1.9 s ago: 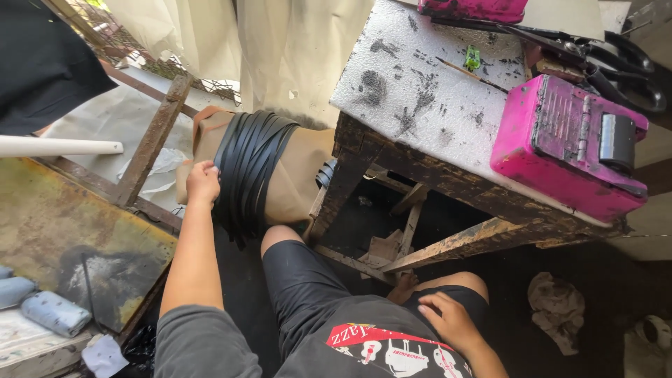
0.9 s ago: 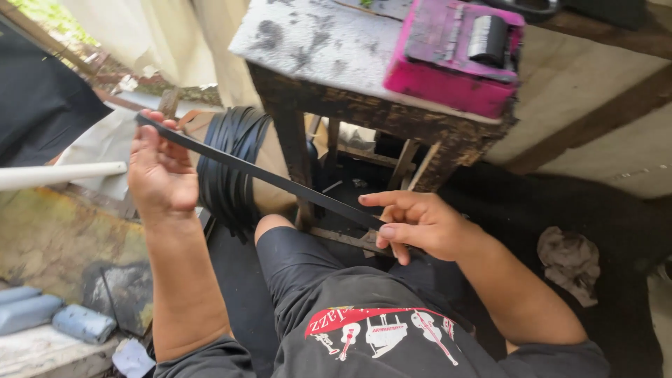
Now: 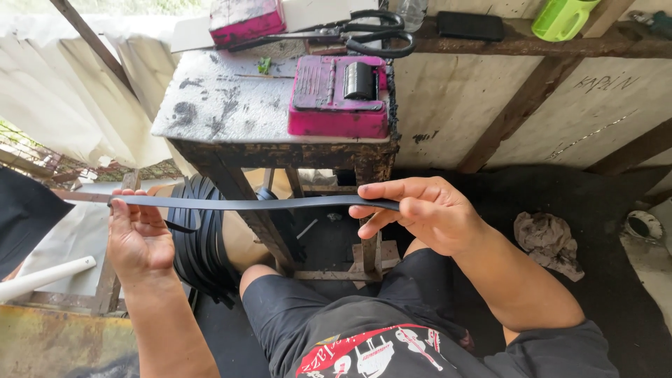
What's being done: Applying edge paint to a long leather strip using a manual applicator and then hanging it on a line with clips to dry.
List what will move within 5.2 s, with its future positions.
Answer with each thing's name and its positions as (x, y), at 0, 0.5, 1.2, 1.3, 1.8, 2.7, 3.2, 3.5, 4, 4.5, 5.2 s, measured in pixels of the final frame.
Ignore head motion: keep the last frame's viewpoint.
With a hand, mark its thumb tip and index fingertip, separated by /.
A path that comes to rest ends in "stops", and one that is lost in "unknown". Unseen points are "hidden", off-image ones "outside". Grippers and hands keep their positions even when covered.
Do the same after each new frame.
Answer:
long black leather strip: (236, 205) (247, 187) (320, 224) (310, 213) (256, 95) (272, 73) (271, 72) (293, 73) (356, 74) (401, 72) (361, 53)
left hand: (116, 199)/(119, 192) (141, 205)/(162, 207) (312, 240)/(324, 223) (299, 230)/(305, 216) (198, 121)/(204, 102) (232, 75)/(232, 73) (232, 75)/(230, 73) (259, 73)/(256, 73) (321, 72)/(318, 74) (367, 70)/(363, 70) (359, 62)/(357, 59)
right hand: (403, 207)/(365, 191) (383, 193)/(372, 177) (348, 201)/(337, 203) (357, 190)/(346, 193) (388, 79)/(382, 72) (365, 69)/(351, 67) (360, 72)/(348, 73) (384, 73)/(373, 75) (447, 75)/(438, 75) (494, 74)/(484, 74) (385, 53)/(368, 56)

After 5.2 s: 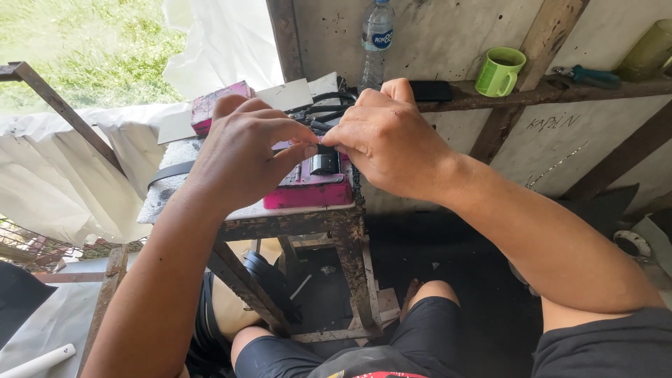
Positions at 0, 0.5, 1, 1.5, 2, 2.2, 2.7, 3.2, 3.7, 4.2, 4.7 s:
long black leather strip: (318, 141) (264, 158) (278, 159) (335, 152) (353, 147) (338, 148) (288, 155) (297, 156) (357, 150) (345, 151) (300, 152)
left hand: (317, 149)/(316, 145) (235, 163)/(235, 160) (253, 161)/(251, 159) (305, 155)/(305, 153) (327, 147)/(327, 149) (330, 148)/(328, 145) (255, 163)/(254, 155) (265, 162)/(264, 157) (320, 154)/(320, 151) (335, 152)/(334, 146) (261, 159)/(263, 152)
right hand: (338, 139)/(324, 143) (328, 145)/(317, 151) (339, 148)/(328, 154) (398, 142)/(386, 149) (393, 137)/(383, 141) (349, 142)/(339, 144) (345, 137)/(331, 142) (357, 141)/(342, 149) (418, 139)/(403, 145) (359, 145)/(348, 145) (347, 139)/(336, 145)

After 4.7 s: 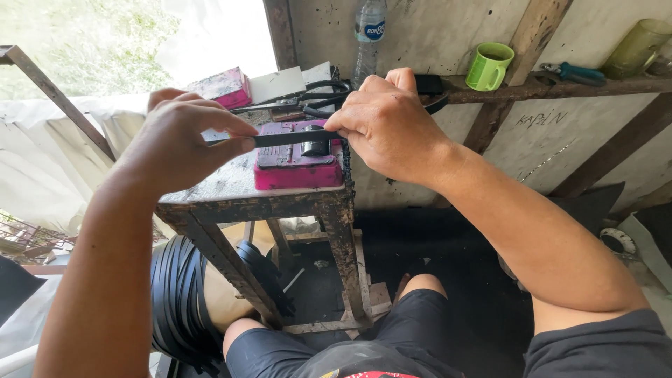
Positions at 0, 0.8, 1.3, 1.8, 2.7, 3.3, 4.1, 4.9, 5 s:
long black leather strip: (294, 138) (340, 136) (363, 135) (342, 134) (324, 134) (367, 131) (340, 130) (330, 136) (340, 134)
left hand: (255, 143)/(258, 137) (301, 137)/(300, 136) (327, 134)/(326, 130) (329, 135)/(332, 127) (286, 136)/(287, 135) (330, 133)/(329, 132) (318, 129)/(318, 126) (283, 139)/(284, 137) (296, 138)/(296, 136)
right hand: (340, 125)/(329, 132) (392, 126)/(377, 133) (409, 127)/(399, 130) (358, 132)/(347, 129) (371, 125)/(356, 130) (409, 125)/(402, 126) (366, 129)/(353, 127) (381, 128)/(369, 129) (393, 128)/(382, 128)

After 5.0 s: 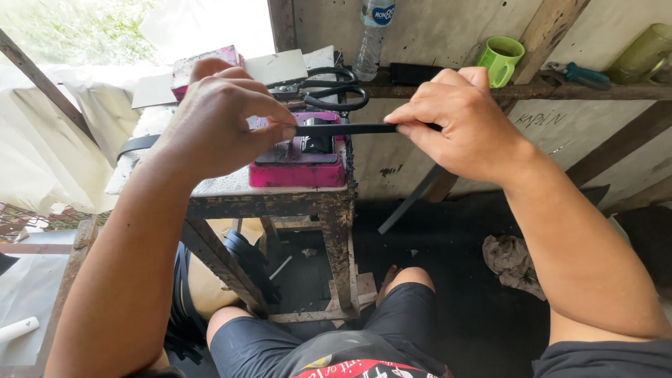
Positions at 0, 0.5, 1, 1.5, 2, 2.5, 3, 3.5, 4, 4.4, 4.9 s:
long black leather strip: (344, 129) (379, 126) (366, 123) (316, 129) (307, 129) (360, 129) (375, 125) (353, 126) (301, 128) (341, 126) (377, 128)
left hand: (297, 130)/(296, 128) (333, 126)/(331, 122) (350, 118)/(348, 115) (271, 130)/(271, 127) (264, 130)/(262, 129) (314, 129)/(314, 129) (333, 119)/(331, 120) (331, 118)/(331, 116) (250, 133)/(250, 130) (288, 128)/(288, 128) (325, 126)/(323, 126)
right hand: (401, 125)/(389, 125) (432, 125)/(425, 122) (389, 118)/(370, 114) (362, 126)/(345, 123) (354, 128)/(340, 127) (405, 126)/(392, 124) (415, 111)/(392, 117) (377, 124)/(360, 119) (352, 126)/(334, 127) (389, 120)/(371, 123) (422, 125)/(410, 122)

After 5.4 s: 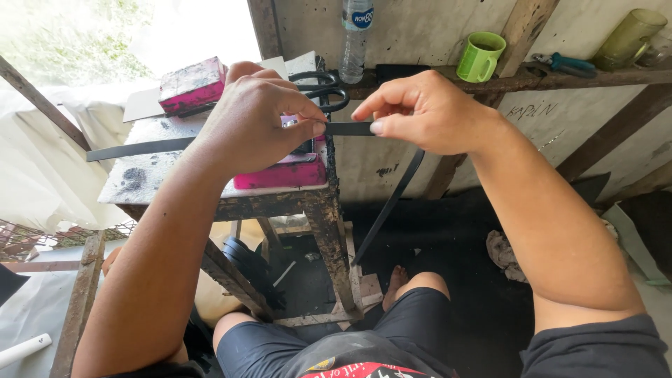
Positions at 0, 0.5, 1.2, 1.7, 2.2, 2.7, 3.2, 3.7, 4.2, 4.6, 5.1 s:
long black leather strip: (352, 129) (298, 133) (325, 131) (361, 127) (362, 128) (324, 130) (298, 132) (347, 127) (377, 130) (358, 129) (332, 129)
left hand: (325, 126)/(323, 126) (233, 142)/(234, 135) (259, 140)/(258, 138) (295, 131)/(294, 131) (317, 125)/(316, 125) (264, 132)/(264, 129) (234, 135)/(234, 136) (282, 131)/(280, 132) (311, 128)/(306, 129) (337, 122)/(331, 126) (250, 136)/(252, 133)
right hand: (375, 125)/(357, 118) (347, 124)/(328, 122) (373, 124)/(358, 122) (409, 122)/(394, 117) (382, 117)/(365, 115) (361, 122)/(344, 119) (343, 126)/(323, 123) (382, 122)/(368, 120) (410, 121)/(392, 118) (376, 122)/(360, 121) (370, 118)/(353, 117)

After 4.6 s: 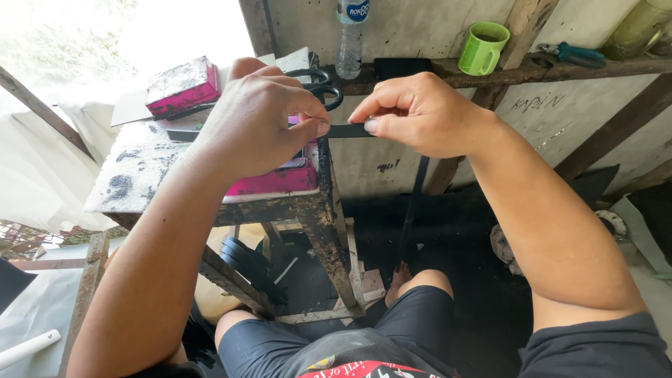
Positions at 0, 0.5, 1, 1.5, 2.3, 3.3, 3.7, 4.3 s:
long black leather strip: (352, 130) (325, 130) (291, 134) (302, 134) (376, 128) (421, 152) (429, 162) (321, 130)
left hand: (329, 124)/(324, 127) (239, 139)/(243, 136) (205, 145)/(204, 139) (214, 150)/(212, 148) (283, 133)/(284, 140) (331, 122)/(327, 124) (299, 127)/(301, 126) (226, 136)/(226, 135)
right hand: (370, 122)/(354, 121) (363, 119)/(345, 118) (344, 128)/(325, 123) (352, 127)/(332, 127) (414, 124)/(404, 120) (386, 129)/(372, 125) (380, 126)/(371, 122) (354, 127)/(344, 121)

